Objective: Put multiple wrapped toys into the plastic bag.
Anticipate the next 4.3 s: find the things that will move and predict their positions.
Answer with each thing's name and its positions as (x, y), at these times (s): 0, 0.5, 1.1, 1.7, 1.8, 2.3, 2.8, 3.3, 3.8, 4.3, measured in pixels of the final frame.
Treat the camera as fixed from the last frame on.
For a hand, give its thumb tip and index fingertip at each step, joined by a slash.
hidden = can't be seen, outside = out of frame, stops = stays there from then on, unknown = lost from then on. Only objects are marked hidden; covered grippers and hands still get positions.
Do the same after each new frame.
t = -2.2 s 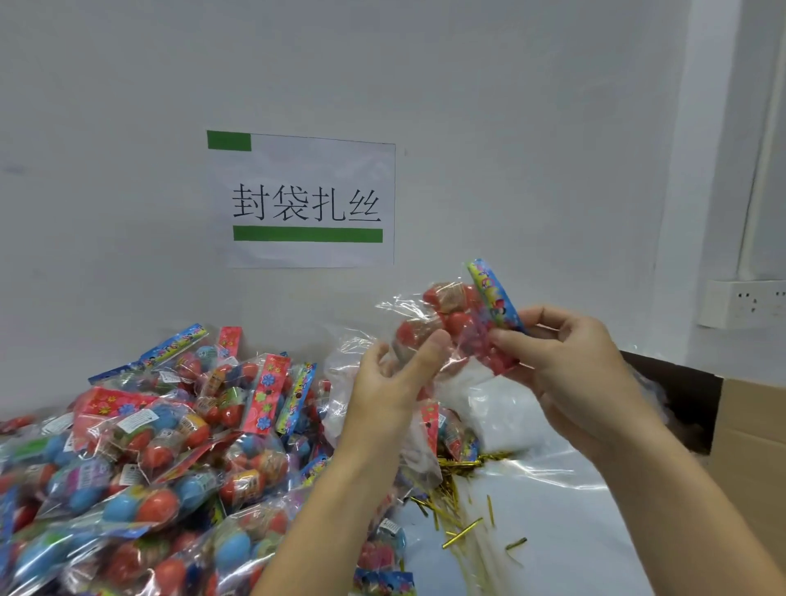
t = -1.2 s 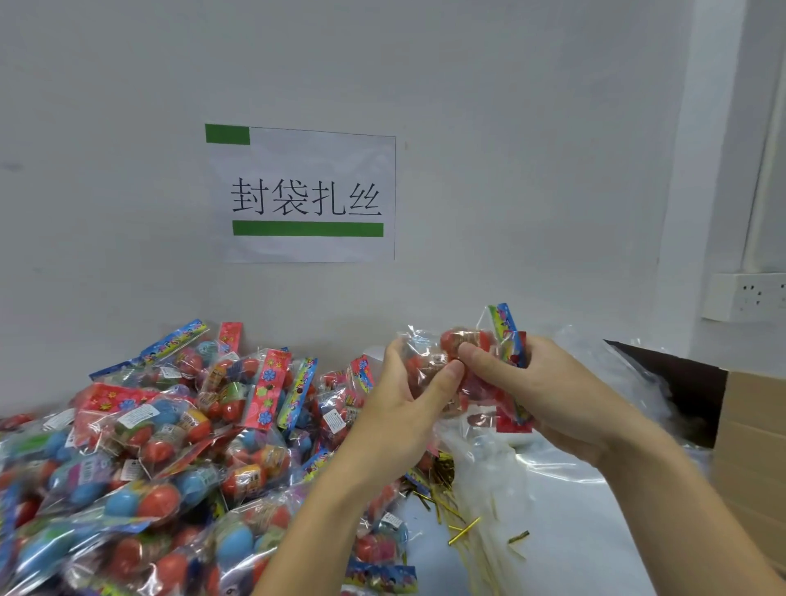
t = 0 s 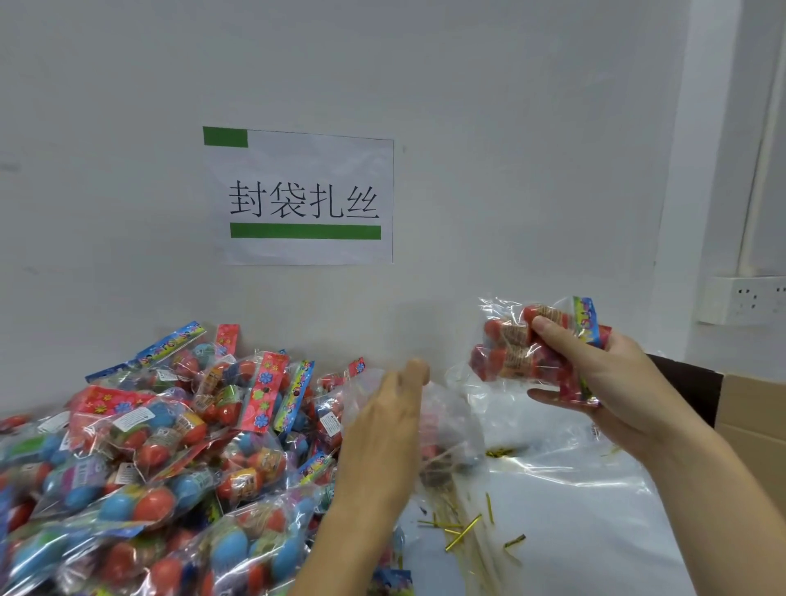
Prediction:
bunch of wrapped red toy egg packets: (538, 348) (531, 344) (492, 425) (483, 400) (478, 388) (478, 378) (465, 368) (444, 378) (452, 356) (474, 360)
large clear plastic bag: (420, 418) (410, 409) (416, 422) (419, 415) (413, 409) (404, 376) (428, 368) (408, 364) (439, 367) (453, 375)
left hand: (391, 415)/(428, 385) (403, 396)/(418, 347) (424, 372)/(429, 380) (428, 365)/(431, 368) (433, 365)/(438, 362) (437, 363)/(445, 361) (466, 361)/(444, 348) (427, 343)/(446, 327) (425, 339)/(418, 343) (444, 401)/(443, 420)
right hand: (537, 323)/(522, 322) (542, 325)/(524, 330) (490, 404)/(475, 398) (465, 377)/(479, 392) (461, 365)/(474, 387) (466, 348)/(460, 363) (456, 344)/(450, 348) (409, 383)/(405, 382) (421, 364)/(428, 354) (461, 352)/(467, 376)

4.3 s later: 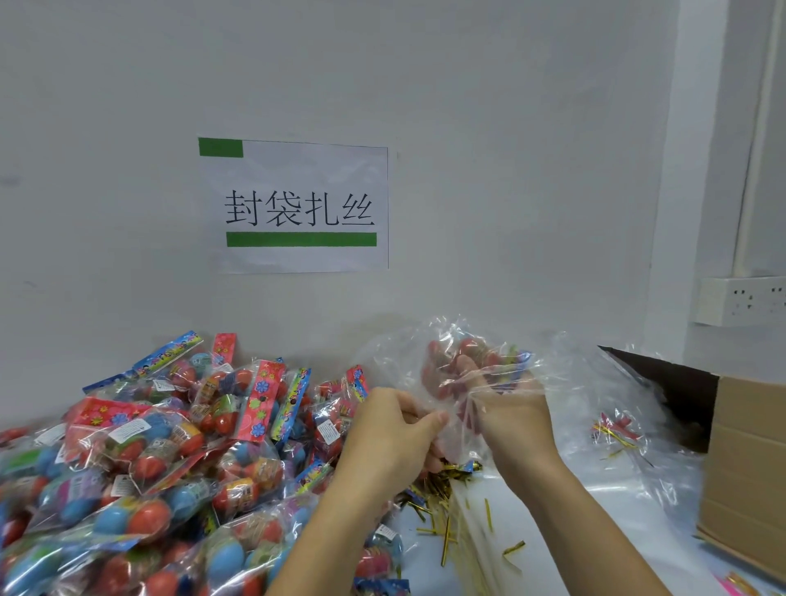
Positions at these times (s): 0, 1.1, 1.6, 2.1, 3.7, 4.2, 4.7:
bunch of wrapped red toy egg packets: (469, 366) (462, 410) (457, 403) (452, 396) (463, 415) (441, 381) (468, 375)
large clear plastic bag: (448, 381) (471, 416) (492, 403) (477, 412) (491, 411) (494, 397) (518, 387)
left hand: (439, 407)/(439, 427) (444, 400)/(426, 451) (493, 470)/(496, 508) (429, 373)/(420, 315) (432, 375)/(392, 343) (479, 405)/(474, 418) (492, 442)/(446, 424)
right hand: (457, 358)/(463, 382) (465, 380)/(439, 391) unknown

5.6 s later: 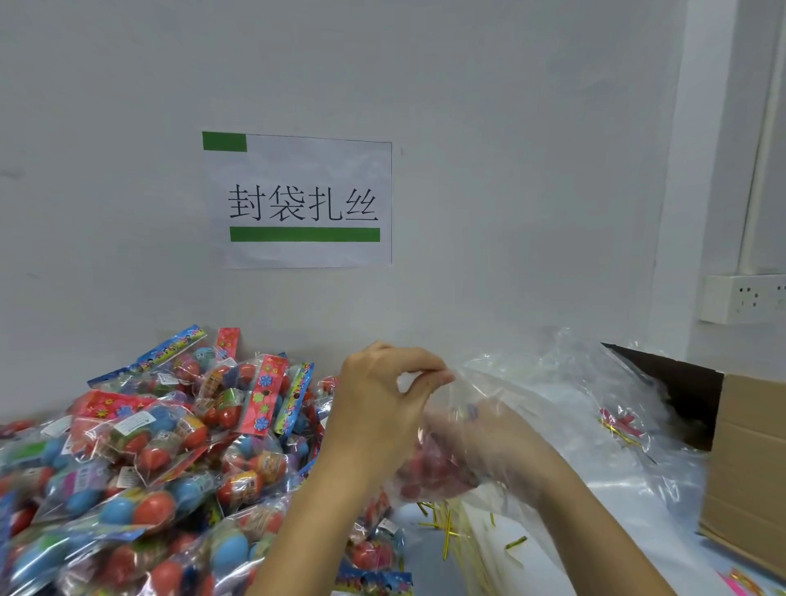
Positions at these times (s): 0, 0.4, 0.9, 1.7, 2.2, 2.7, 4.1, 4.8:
bunch of wrapped red toy egg packets: (436, 461) (453, 478) (443, 480) (342, 435) (327, 432) (328, 437) (327, 431) (339, 433)
large clear plastic bag: (473, 442) (474, 450) (451, 450) (375, 380) (355, 370) (355, 369) (352, 362) (366, 366)
bunch of wrapped red and blue toy egg packets: hidden hidden hidden (356, 503) (342, 510) (369, 494) (445, 484) (427, 482)
left hand: (447, 371)/(450, 374) (444, 381)/(447, 383) (420, 373)/(423, 380) (301, 300)/(316, 304) (279, 296)/(289, 304) (283, 296)/(293, 302) (271, 293)/(281, 298) (299, 300)/(306, 303)
right hand: (416, 411)/(436, 454) (463, 426)/(484, 466) (489, 404)/(506, 434) (472, 412)/(455, 414) (325, 536)/(331, 458) (417, 468)/(416, 481) (441, 417)/(425, 422) (389, 514)/(406, 483)

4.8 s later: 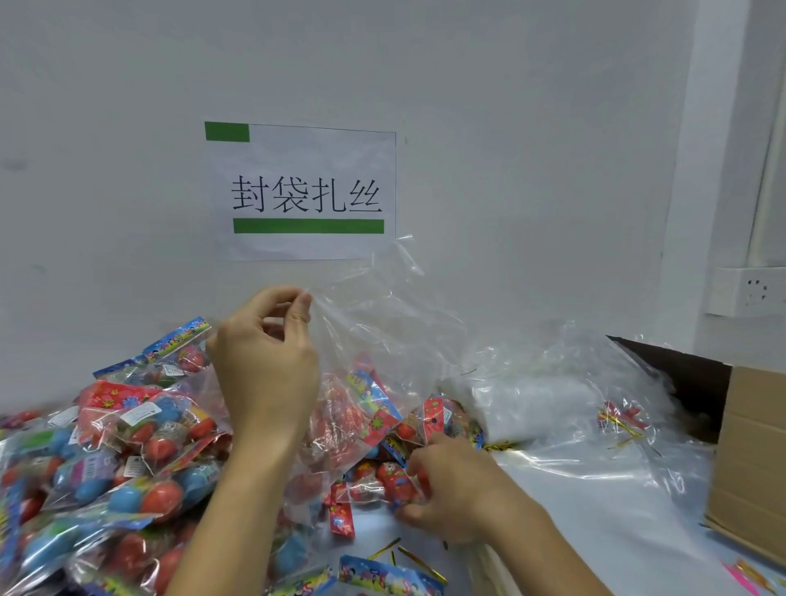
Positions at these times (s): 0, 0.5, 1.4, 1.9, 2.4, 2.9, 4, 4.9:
bunch of wrapped red and blue toy egg packets: (432, 473) (448, 461) (462, 457) (484, 501) (482, 519) (474, 494) (469, 509) (459, 484)
left hand: (304, 290)/(311, 293) (320, 295)/(328, 296) (309, 296)/(319, 295) (313, 297)/(321, 294) (315, 298)/(322, 295) (313, 299)/(323, 298) stops
right hand: (394, 504)/(411, 475) (420, 500)/(415, 470) (481, 420)/(473, 427) (499, 446)/(465, 430) (478, 467)/(488, 463) (493, 434)/(493, 438) (455, 450)/(488, 471) (479, 427)/(490, 457)

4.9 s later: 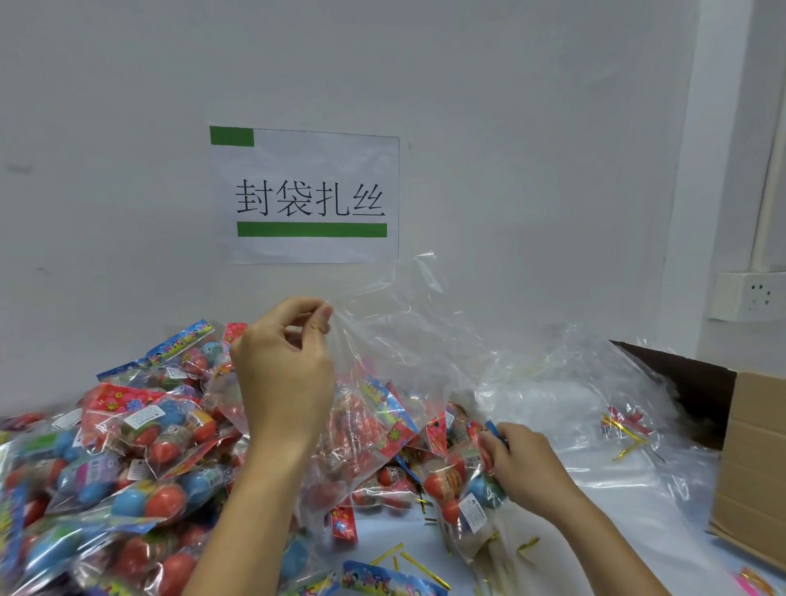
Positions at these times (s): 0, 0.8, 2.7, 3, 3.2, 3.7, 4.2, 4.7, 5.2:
bunch of wrapped red toy egg packets: (360, 436) (345, 434) (340, 430) (341, 431) (342, 431) (344, 431) (346, 431) (366, 442) (390, 460)
large clear plastic bag: (388, 369) (372, 367) (365, 364) (366, 364) (368, 364) (370, 365) (373, 366) (394, 379) (419, 403)
bunch of wrapped red and blue toy egg packets: (462, 489) (443, 524) (424, 570) (437, 549) (444, 536) (461, 508) (475, 483) (463, 460) (482, 478)
left hand: (322, 305)/(332, 306) (305, 304)/(314, 306) (290, 305)/(302, 305) unknown
right hand: (481, 431)/(493, 462) (412, 465)/(457, 477) (430, 541)/(405, 528) unknown

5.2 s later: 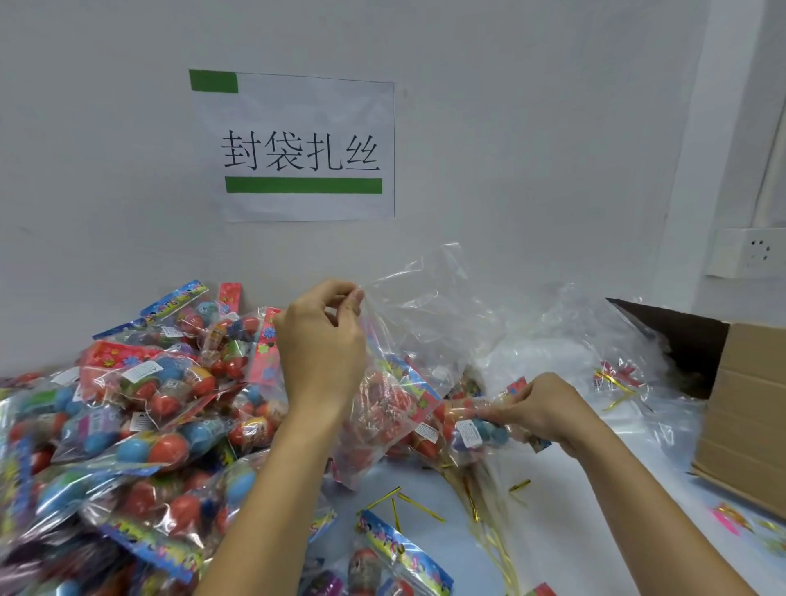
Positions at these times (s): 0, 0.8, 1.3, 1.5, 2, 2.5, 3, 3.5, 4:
bunch of wrapped red toy egg packets: (387, 408) (388, 423) (379, 434) (374, 444) (381, 453) (376, 456) (378, 468) (382, 472) (377, 475)
large clear plastic bag: (415, 354) (413, 374) (397, 398) (390, 408) (389, 433) (387, 422) (388, 432) (394, 434) (387, 435)
bunch of wrapped red and blue toy egg packets: (476, 426) (483, 420) (571, 318) (525, 335) (482, 338) (486, 330) (472, 374) (469, 373) (441, 382)
left hand: (354, 288)/(365, 294) (369, 309)/(379, 320) (371, 330)/(381, 343) (374, 335)/(379, 349) (455, 335)/(441, 360) (401, 330)/(421, 349) (397, 319)/(418, 332) (394, 321)/(422, 333) (384, 305)/(414, 306)
right hand: (467, 411)/(509, 431) (471, 428)/(480, 424) (549, 326)/(568, 319) (515, 363)/(518, 330) (468, 375)/(466, 336) (481, 371)/(473, 319) (482, 405)/(473, 370) (468, 401)/(474, 371) (426, 399)/(478, 380)

